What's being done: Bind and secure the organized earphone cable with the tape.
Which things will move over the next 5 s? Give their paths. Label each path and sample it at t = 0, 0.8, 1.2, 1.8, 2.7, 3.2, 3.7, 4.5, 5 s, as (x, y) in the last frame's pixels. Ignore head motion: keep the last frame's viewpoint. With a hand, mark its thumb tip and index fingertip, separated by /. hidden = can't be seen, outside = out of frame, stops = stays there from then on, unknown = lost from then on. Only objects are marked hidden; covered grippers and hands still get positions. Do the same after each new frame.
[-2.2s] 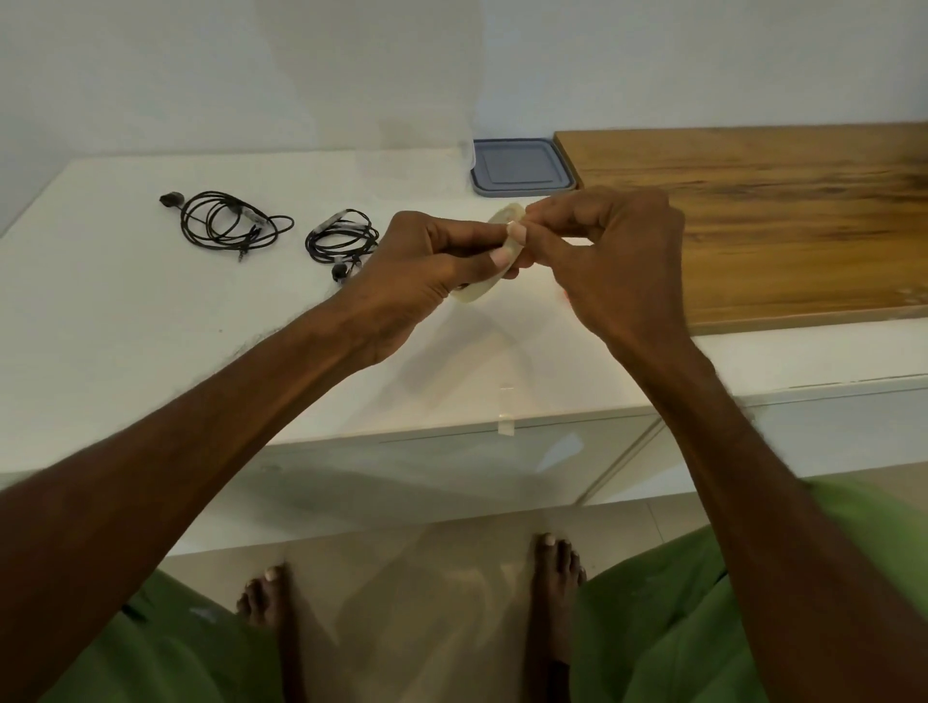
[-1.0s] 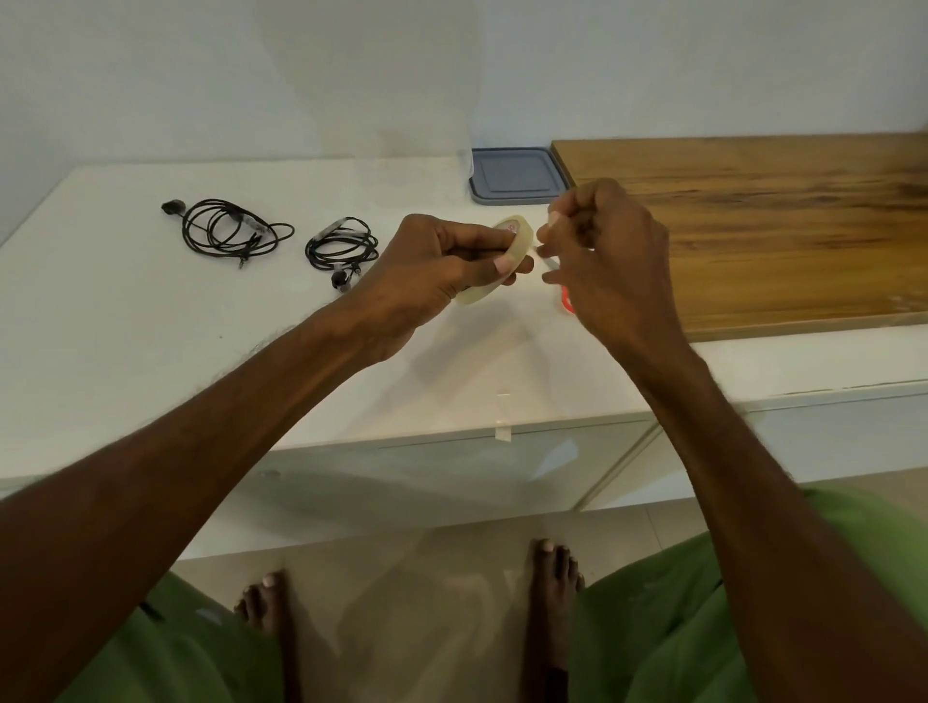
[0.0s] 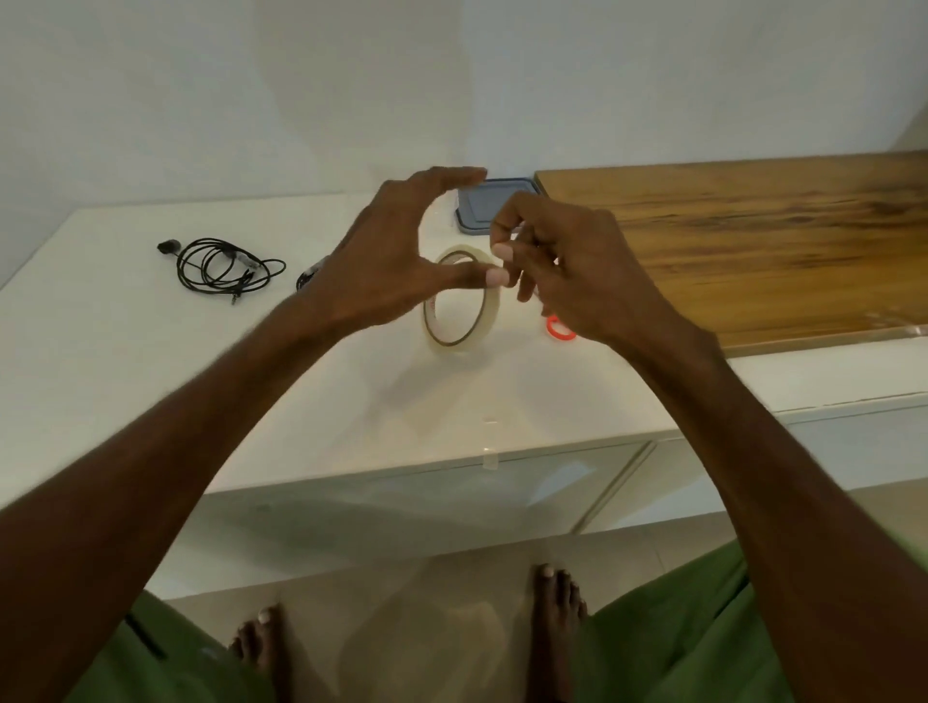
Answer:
roll of clear tape: (461, 299) (465, 289) (457, 304) (451, 326) (450, 298) (448, 303) (445, 302) (444, 302) (438, 308)
orange-handled scissors: (557, 322) (557, 322) (557, 322) (557, 322) (551, 316) (542, 325) (532, 330) (538, 275) (516, 320)
left hand: (507, 274)/(483, 191) (493, 229)/(509, 246) (502, 235)/(515, 237) (500, 256)/(510, 269) (482, 202)/(469, 220) (483, 205)/(468, 226) (470, 200)/(456, 219) (466, 186)/(454, 213) (470, 196)/(455, 216)
right hand: (511, 235)/(499, 241) (543, 223)/(525, 224) (541, 214)/(532, 215) (520, 222)/(513, 225) (548, 318)/(568, 309) (533, 334)/(554, 305) (537, 340)/(554, 321) (518, 294)/(519, 289) (491, 340)/(501, 325)

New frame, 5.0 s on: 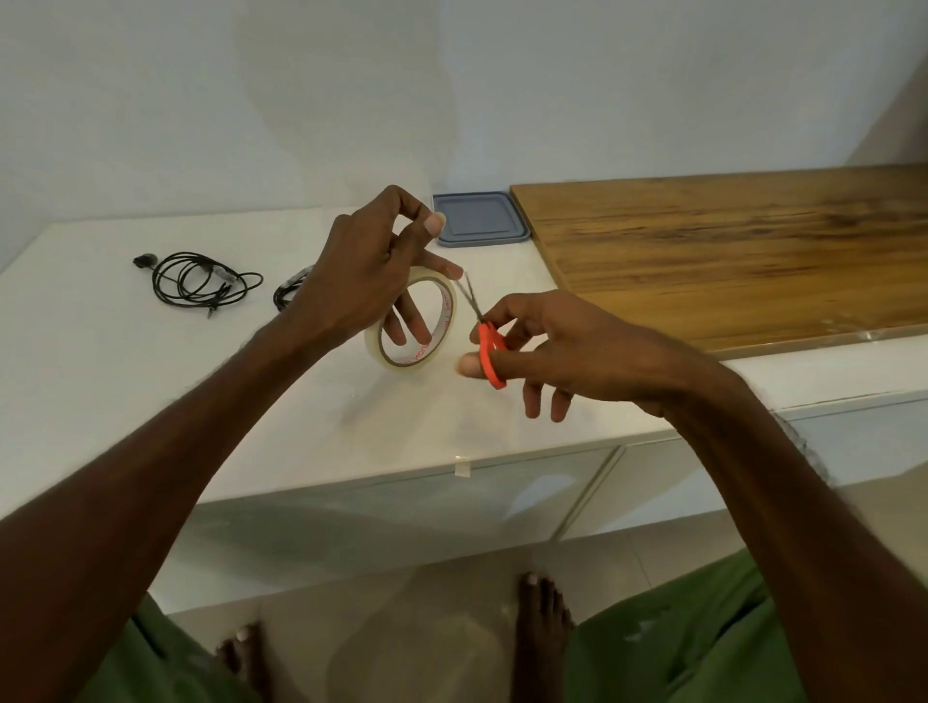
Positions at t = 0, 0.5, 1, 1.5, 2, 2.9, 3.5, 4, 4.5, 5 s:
roll of clear tape: (410, 319) (416, 319) (419, 322) (423, 324) (426, 325) (430, 323) (429, 323) (440, 326) (479, 304) (500, 329)
orange-handled scissors: (484, 330) (480, 317) (473, 306) (474, 301) (479, 302) (481, 294) (501, 284) (535, 341) (544, 350) (544, 350)
small strip of clear tape: hidden hidden hidden hidden hidden (463, 241) (455, 237) (459, 232) (451, 209) (438, 235)
left hand: (439, 211)/(425, 230) (454, 214)/(441, 228) (464, 215)/(450, 224) (464, 216)/(452, 229) (463, 214)/(451, 227) (464, 214)/(449, 230) (457, 203)/(442, 223) (460, 197)/(448, 221) (449, 187)/(448, 211) (437, 226)/(450, 259)
right hand: (459, 350)/(471, 335) (463, 336)/(466, 325) (456, 321)/(460, 315) (460, 323)/(459, 309) (464, 324)/(469, 305) (465, 314)/(472, 310) (487, 298)/(498, 304) (535, 335)/(543, 310) (504, 293)/(513, 292) (465, 224)/(488, 263)

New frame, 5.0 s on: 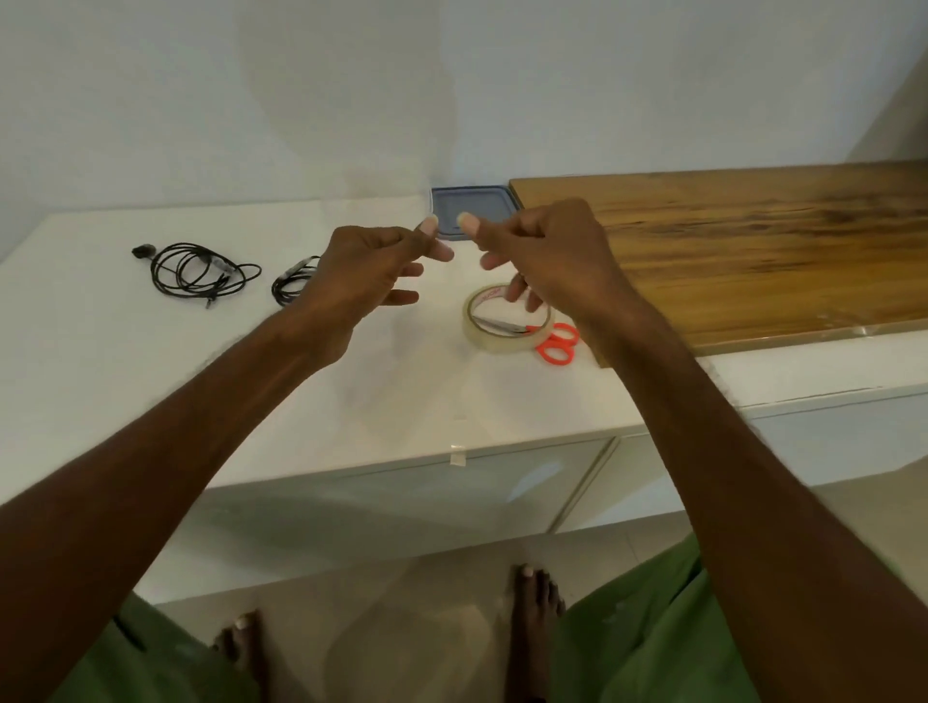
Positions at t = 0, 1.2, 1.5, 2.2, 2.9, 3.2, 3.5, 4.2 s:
coiled black earphones: (294, 283) (294, 283) (294, 283) (294, 283) (316, 288) (316, 296) (325, 293) (322, 284)
left hand: (435, 216)/(448, 250) (309, 422)/(311, 432) (313, 389)/(312, 399) (350, 266)/(304, 259) (311, 274)/(320, 265) (305, 276)/(308, 270) (297, 272)/(290, 268) (295, 266)/(300, 257)
right hand: (463, 214)/(486, 255) (366, 458)/(371, 421) (369, 461)/(370, 415) (341, 251)/(341, 236) (361, 232)/(357, 211) (353, 235)/(353, 212) (344, 238)/(343, 218) (321, 243)/(350, 226)

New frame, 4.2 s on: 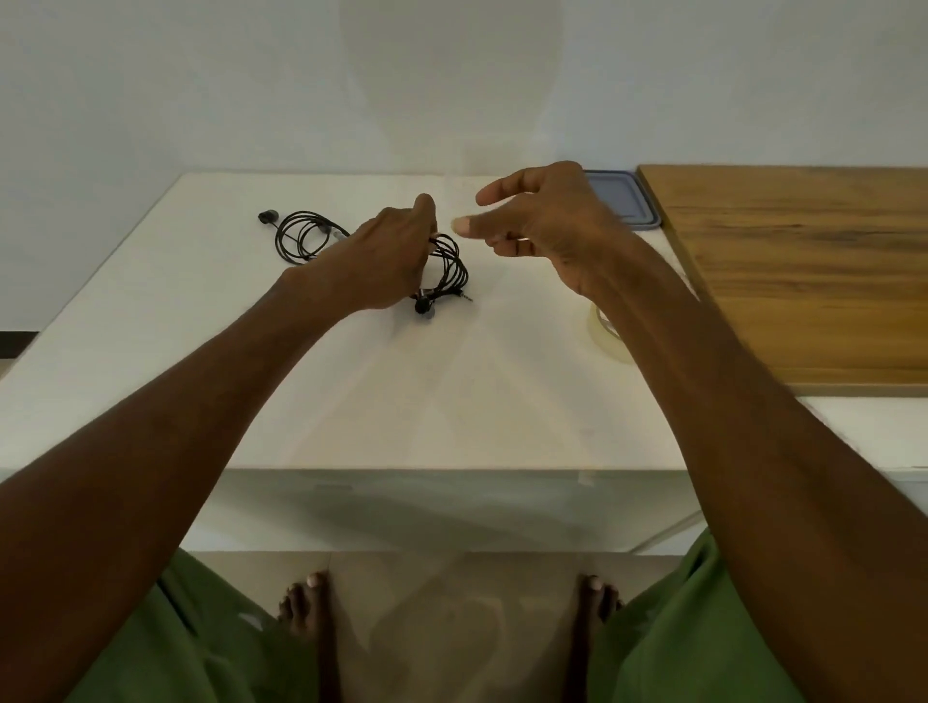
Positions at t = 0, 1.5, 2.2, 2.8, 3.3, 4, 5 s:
coiled black earphones: (439, 267) (445, 230) (462, 232) (459, 228) (457, 227) (439, 227) (437, 220)
left hand: (415, 246)/(421, 237) (455, 184)/(461, 193) (460, 182)/(458, 192) (460, 170)/(458, 187) (462, 169)/(460, 187) (459, 174)/(457, 194) (447, 178)/(414, 152)
right hand: (455, 225)/(481, 207) (503, 143)/(510, 163) (469, 189)/(488, 150) (467, 222)/(481, 160) (461, 201)/(475, 130) (457, 191)/(472, 91) (459, 185)/(483, 94)

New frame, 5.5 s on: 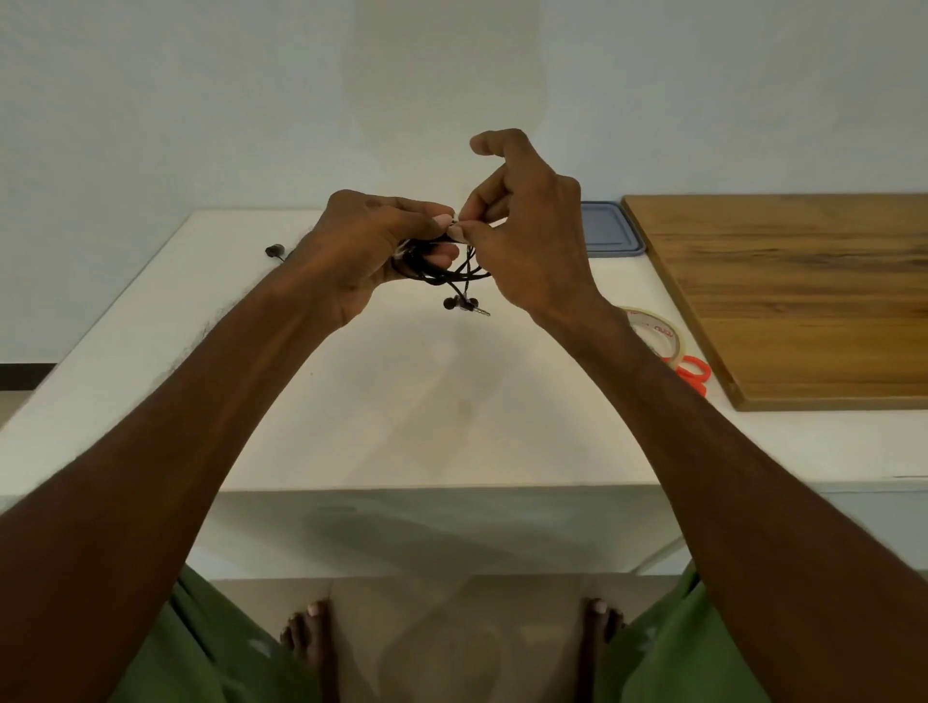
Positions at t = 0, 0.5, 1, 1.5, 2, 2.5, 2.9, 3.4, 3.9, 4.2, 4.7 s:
coiled black earphones: (445, 258) (446, 259) (444, 263) (454, 256) (470, 253) (467, 260) (462, 267) (457, 266) (468, 275) (481, 277) (474, 258)
left hand: (440, 227)/(444, 222) (450, 238)/(450, 215) (460, 243)/(451, 221) (468, 229)/(463, 216) (468, 210)/(471, 208) (447, 223)/(446, 220) (435, 236)/(471, 232) (432, 243)/(454, 242) (448, 246)/(465, 241) (468, 243)/(473, 242) (465, 233)/(463, 239)
right hand: (464, 223)/(479, 147) (461, 212)/(487, 148) (465, 212)/(497, 163) (478, 217)/(507, 208) (484, 252)/(464, 243) (458, 245)/(465, 231) (483, 264)/(470, 255) (447, 256)/(459, 230) (475, 248)/(480, 251) (484, 256)/(480, 253) (482, 211)/(478, 237)

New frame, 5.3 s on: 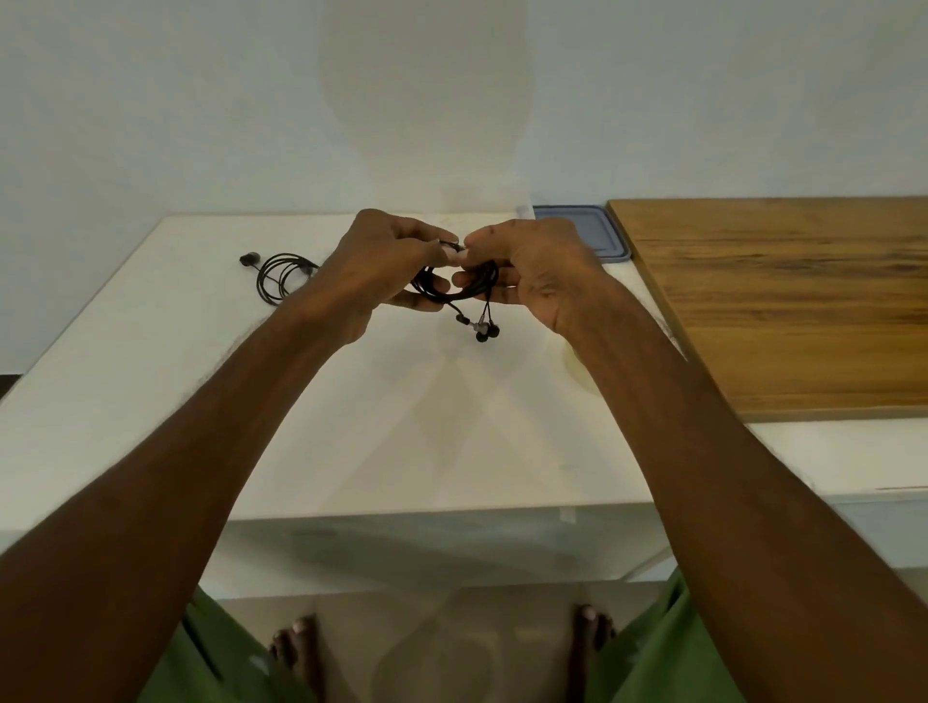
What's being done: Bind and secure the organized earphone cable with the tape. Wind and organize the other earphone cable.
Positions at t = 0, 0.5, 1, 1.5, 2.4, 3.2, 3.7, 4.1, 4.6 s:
coiled black earphones: (457, 278) (437, 281) (436, 269) (480, 168) (478, 223) (472, 222) stops
left hand: (457, 251)/(457, 247) (439, 249)/(437, 251) (427, 238)/(427, 243) (431, 151)/(445, 185) (450, 213)/(457, 192) (423, 223)/(405, 225) (425, 238)/(414, 236) (299, 258)/(314, 251) (285, 296)/(286, 289)
right hand: (467, 265)/(469, 252) (441, 256)/(446, 249) (443, 232)/(444, 239) (499, 164)/(500, 155) (478, 163)/(472, 165) (484, 186)/(488, 173) (484, 184)/(472, 179) (320, 256)/(353, 262) (331, 302)/(337, 285)

